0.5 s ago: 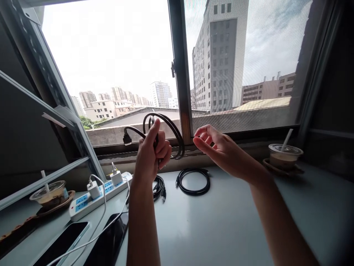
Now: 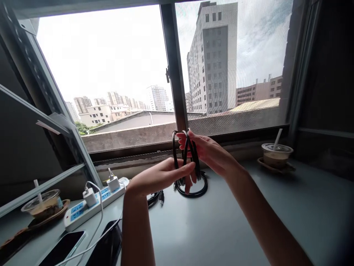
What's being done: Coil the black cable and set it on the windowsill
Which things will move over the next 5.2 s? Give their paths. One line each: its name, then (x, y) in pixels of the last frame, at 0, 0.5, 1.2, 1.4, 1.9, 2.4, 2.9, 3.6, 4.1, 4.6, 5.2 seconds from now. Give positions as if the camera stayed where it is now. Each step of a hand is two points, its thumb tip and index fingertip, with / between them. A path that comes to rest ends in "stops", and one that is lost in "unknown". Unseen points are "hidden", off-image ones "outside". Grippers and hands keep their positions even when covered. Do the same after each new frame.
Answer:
black HDMI cable: (186, 157) (187, 158) (173, 146) (177, 141) (195, 151) (194, 159) (173, 156) (187, 152) (193, 149) (207, 151) (195, 156)
left hand: (197, 165)/(196, 192) (187, 142)/(181, 158) (140, 126)/(140, 132) (126, 126)/(132, 130) (178, 175)/(189, 177) (170, 136)/(187, 148) (156, 138)/(159, 134) (117, 123)/(132, 163) (165, 132)/(160, 170) (205, 147)/(207, 156) (171, 136)/(170, 154)
right hand: (189, 131)/(176, 137) (170, 171)/(173, 166) (215, 124)/(205, 120) (225, 127)/(218, 116) (204, 122)/(193, 121) (185, 174)/(174, 133) (198, 130)/(198, 144) (218, 125)/(205, 127) (198, 127)/(191, 132) (200, 138)/(196, 131) (199, 134)/(200, 128)

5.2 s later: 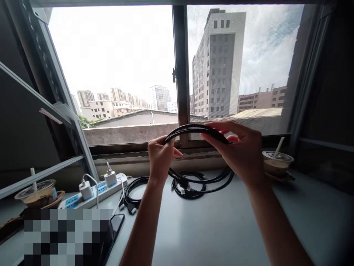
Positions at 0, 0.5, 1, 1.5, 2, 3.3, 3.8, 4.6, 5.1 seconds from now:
black HDMI cable: (198, 155) (206, 140) (197, 140) (211, 146) (211, 138) (193, 139) (198, 142) (198, 146) (199, 154)
left hand: (174, 134)/(173, 152) (184, 137)/(184, 148) (177, 130)/(166, 153) (194, 146)/(195, 166) (205, 158)/(216, 191) (158, 122)/(167, 146) (172, 131)/(174, 146) (170, 129)/(174, 146) (181, 140)/(185, 149)
right hand: (204, 134)/(206, 128) (225, 120)/(224, 134) (209, 130)/(214, 135) (219, 125)/(230, 146) (228, 118)/(229, 143) (209, 128)/(213, 112) (220, 125)/(218, 116) (209, 131)/(211, 117) (208, 130)/(200, 126)

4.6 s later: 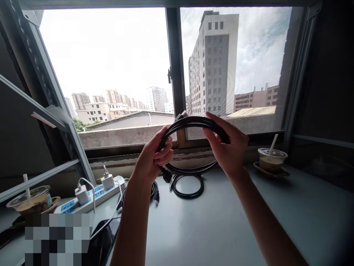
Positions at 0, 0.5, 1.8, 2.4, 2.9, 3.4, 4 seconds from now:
black HDMI cable: (192, 145) (194, 153) (187, 162) (189, 155) (187, 155) (186, 170) (190, 186)
left hand: (165, 130)/(169, 146) (177, 140)/(181, 149) (178, 134)/(168, 154) (183, 150)/(179, 161) (173, 153)/(173, 158) (174, 168)/(169, 165) (177, 176)/(174, 175)
right hand: (203, 130)/(204, 116) (202, 129)/(194, 126) (184, 141)/(187, 137) (200, 127)/(201, 129) (196, 133)/(193, 131) (194, 161)/(191, 154) (193, 173)/(193, 171)

